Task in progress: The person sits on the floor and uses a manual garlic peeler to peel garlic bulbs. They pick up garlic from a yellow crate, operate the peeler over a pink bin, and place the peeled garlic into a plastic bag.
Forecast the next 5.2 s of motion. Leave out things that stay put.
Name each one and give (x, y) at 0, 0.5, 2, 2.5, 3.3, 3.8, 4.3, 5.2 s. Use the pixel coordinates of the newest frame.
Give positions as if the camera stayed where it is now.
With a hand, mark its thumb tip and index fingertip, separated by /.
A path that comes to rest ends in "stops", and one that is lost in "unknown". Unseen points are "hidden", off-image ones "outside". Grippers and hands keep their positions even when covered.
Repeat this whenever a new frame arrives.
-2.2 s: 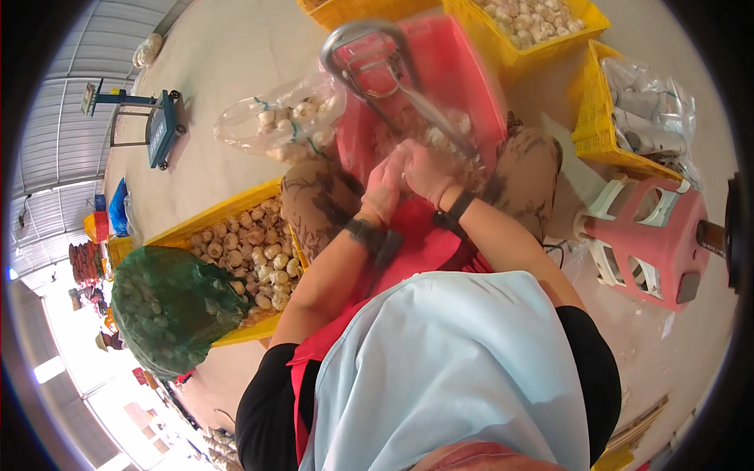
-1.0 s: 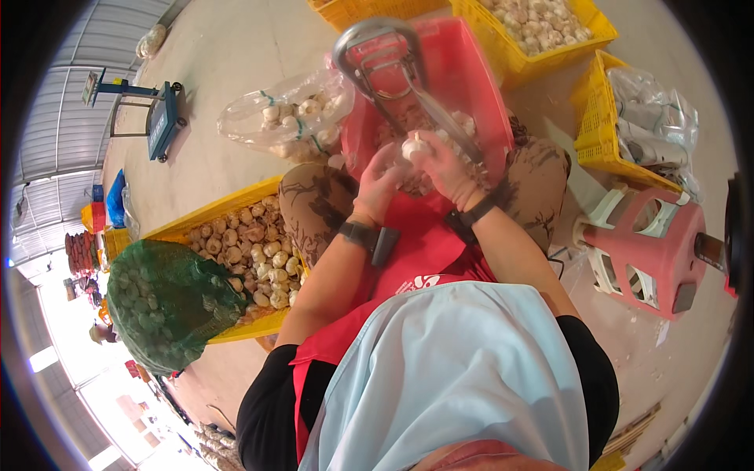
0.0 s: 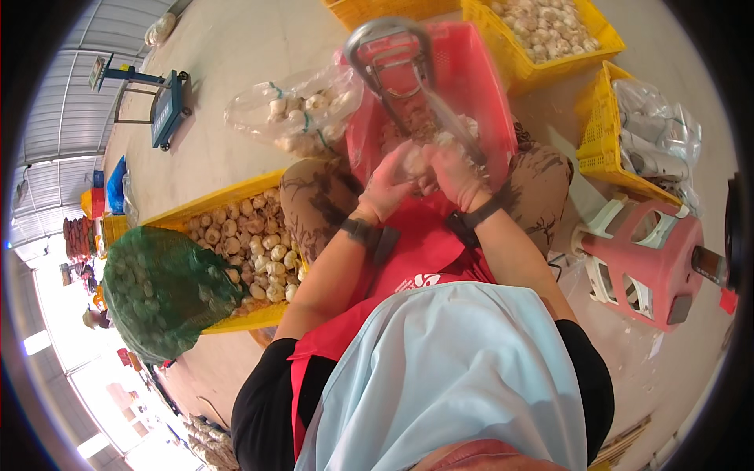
white garlic bulb: (417, 162) (371, 134) hidden hidden hidden hidden hidden hidden
large white garlic bulb: hidden hidden hidden (259, 240) (364, 147) (402, 125) (403, 118) (412, 120)
left hand: (413, 183)/(406, 143) (387, 145)/(366, 118) (300, 263)/(300, 245) (259, 241)/(252, 233) (371, 174)/(363, 120) (408, 138)/(410, 107) (405, 120)/(420, 109) (412, 125)/(424, 109)
right hand: (431, 150)/(418, 156) (420, 162)/(415, 150) (434, 158)/(433, 158) (432, 164)/(429, 162) (383, 173)/(378, 138) (446, 150)/(457, 117) (453, 163)/(466, 131) (455, 159)/(467, 135)

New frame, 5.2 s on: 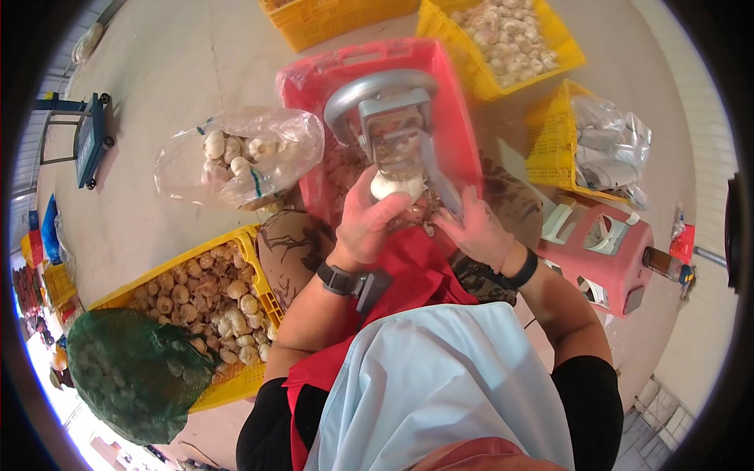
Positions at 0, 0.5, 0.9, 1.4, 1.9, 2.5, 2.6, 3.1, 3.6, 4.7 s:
large white garlic bulb: (397, 185) (388, 195) (386, 215) (387, 225) (385, 222) (385, 214) (384, 211) (377, 205) (374, 198) (360, 181)
left hand: (402, 196)/(406, 167) (395, 221)/(387, 170) (384, 200)/(389, 185) (385, 211)/(383, 188) (397, 229)/(376, 185) (372, 194)/(395, 203) (369, 191)/(394, 201) (360, 198)/(385, 208) (372, 202)/(380, 189) (372, 194)/(353, 159)
right hand: (439, 219)/(447, 188) (429, 200)/(433, 170) (387, 246)/(397, 204) (401, 207)/(380, 199) (373, 235)/(375, 208) (397, 206)/(386, 194) (402, 189)/(388, 189) (376, 218)/(371, 188) (393, 192)/(396, 173) (536, 387)/(519, 376)

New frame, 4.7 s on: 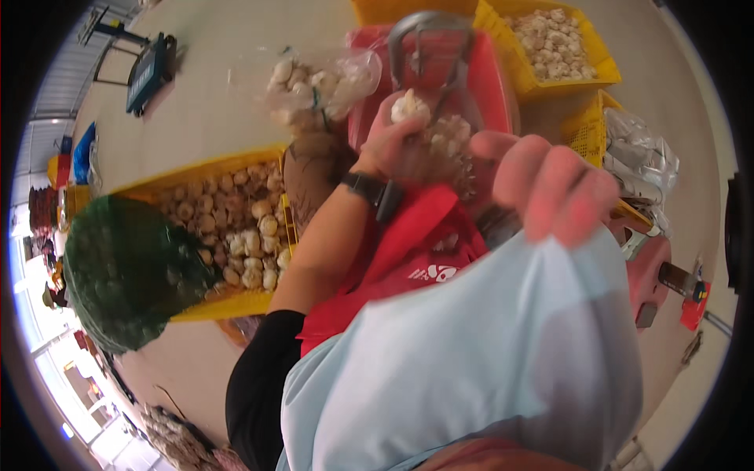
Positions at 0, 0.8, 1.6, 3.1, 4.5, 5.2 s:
large white garlic bulb: (410, 111) (397, 152) (354, 160) (431, 119) (449, 154) (441, 152)
metal lever of the garlic peeler: (450, 82) (450, 82) (450, 82) (471, 109) (458, 104) (458, 104)
left hand: (419, 121)/(408, 95) (389, 164)/(400, 122) (344, 171)/(358, 133) (433, 121)/(442, 112) (435, 156)/(431, 125) (444, 168)/(437, 120)
right hand: (565, 224)/(545, 212) (570, 204)/(565, 195) (584, 360)/(579, 344) (469, 136)/(487, 110) (449, 138)/(438, 148) (455, 139)/(445, 134)

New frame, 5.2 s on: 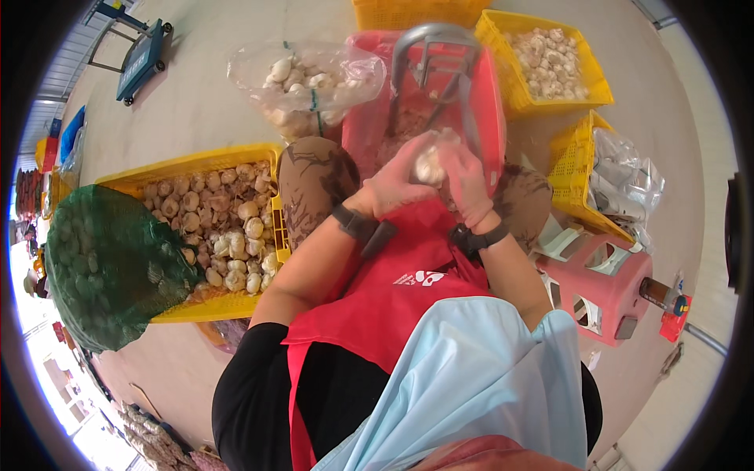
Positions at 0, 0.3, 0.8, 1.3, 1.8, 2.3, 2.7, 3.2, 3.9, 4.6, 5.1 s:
large white garlic bulb: (431, 165) (426, 152) (427, 123) (430, 122) (433, 127) (430, 127) (429, 133) (401, 133) (279, 72) hidden hidden
metal lever of the garlic peeler: (470, 127) (470, 127) (473, 103) (473, 112) (467, 117) (466, 127) (465, 130) (471, 133) stops
left hand: (434, 181)/(430, 132) (432, 176)/(427, 131) (439, 138)/(430, 106) (439, 133)/(440, 111) (438, 142)/(434, 110) (446, 140)/(425, 110) (442, 151)/(422, 115) (392, 140)/(405, 120) (291, 98)/(287, 74) (285, 265)/(278, 247) (280, 263)/(275, 241)
right hand: (445, 153)/(436, 147) (459, 153)/(467, 131) (467, 162)/(478, 139) (463, 168)/(477, 149) (452, 154)/(464, 134) (454, 167)/(467, 150) (453, 155)/(462, 131) (444, 153)/(437, 144) (448, 182)/(442, 177) (429, 190)/(422, 183) (412, 194)/(404, 186)

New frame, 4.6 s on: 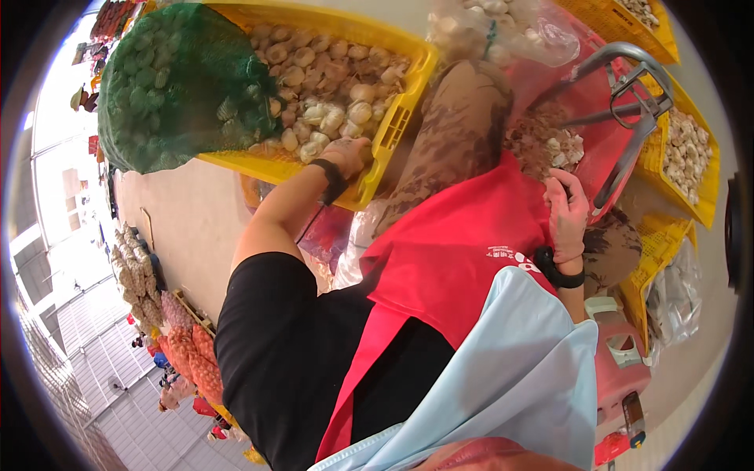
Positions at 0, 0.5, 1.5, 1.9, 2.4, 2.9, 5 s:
white garlic bulb: hidden hidden (541, 132) (556, 148) (564, 156) hidden hidden
left hand: (367, 164)/(367, 143) (363, 159)/(368, 136) (540, 151)/(553, 140) (560, 146)/(571, 142) (538, 149)/(552, 96) (339, 171)/(348, 151) (541, 165)/(553, 150)
right hand: (555, 182)/(551, 172) (541, 175)/(538, 164) (545, 161)/(555, 156) (563, 166)/(569, 165) (573, 171)/(577, 171) (710, 211)/(716, 200) (568, 158)/(547, 158)

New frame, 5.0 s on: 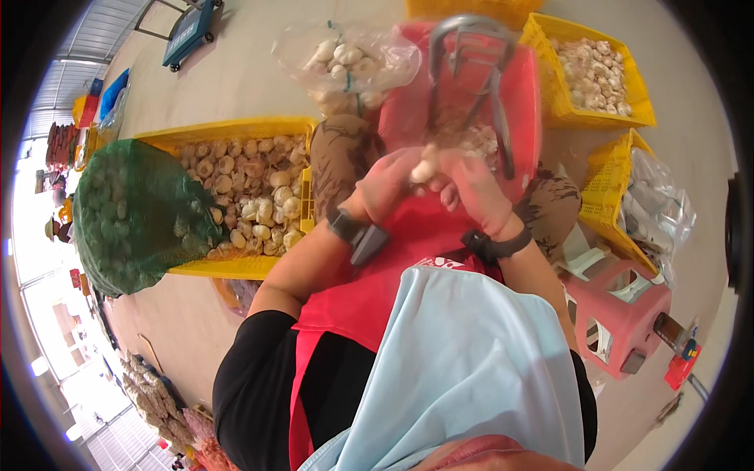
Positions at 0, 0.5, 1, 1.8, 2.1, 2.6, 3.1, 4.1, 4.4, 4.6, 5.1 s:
white garlic bulb: (424, 168) (439, 143) (458, 106) (439, 143) (438, 154) (425, 137) (420, 145) (418, 143) (421, 137) (430, 128) (446, 151)
metal lever of the garlic peeler: (503, 137) (503, 121) (498, 116) (511, 130) stops
left hand: (426, 174)/(436, 155) (432, 136)/(451, 143) (462, 115)/(476, 113) (445, 165)/(451, 134) (443, 168)/(443, 135) (430, 143)/(425, 122) (437, 157)/(432, 135) (415, 116)/(434, 134) (407, 108)/(433, 123) (408, 103)/(441, 112) (435, 129)/(454, 160)
right hand: (448, 155)/(434, 164) (497, 146)/(508, 122) (490, 149)/(501, 124) (464, 146)/(466, 137) (441, 159)/(442, 138) (442, 156)/(446, 145) (465, 144)/(455, 131) (474, 158)/(463, 142) (482, 148)/(474, 133) (488, 149)/(485, 139) (445, 167)/(444, 131)

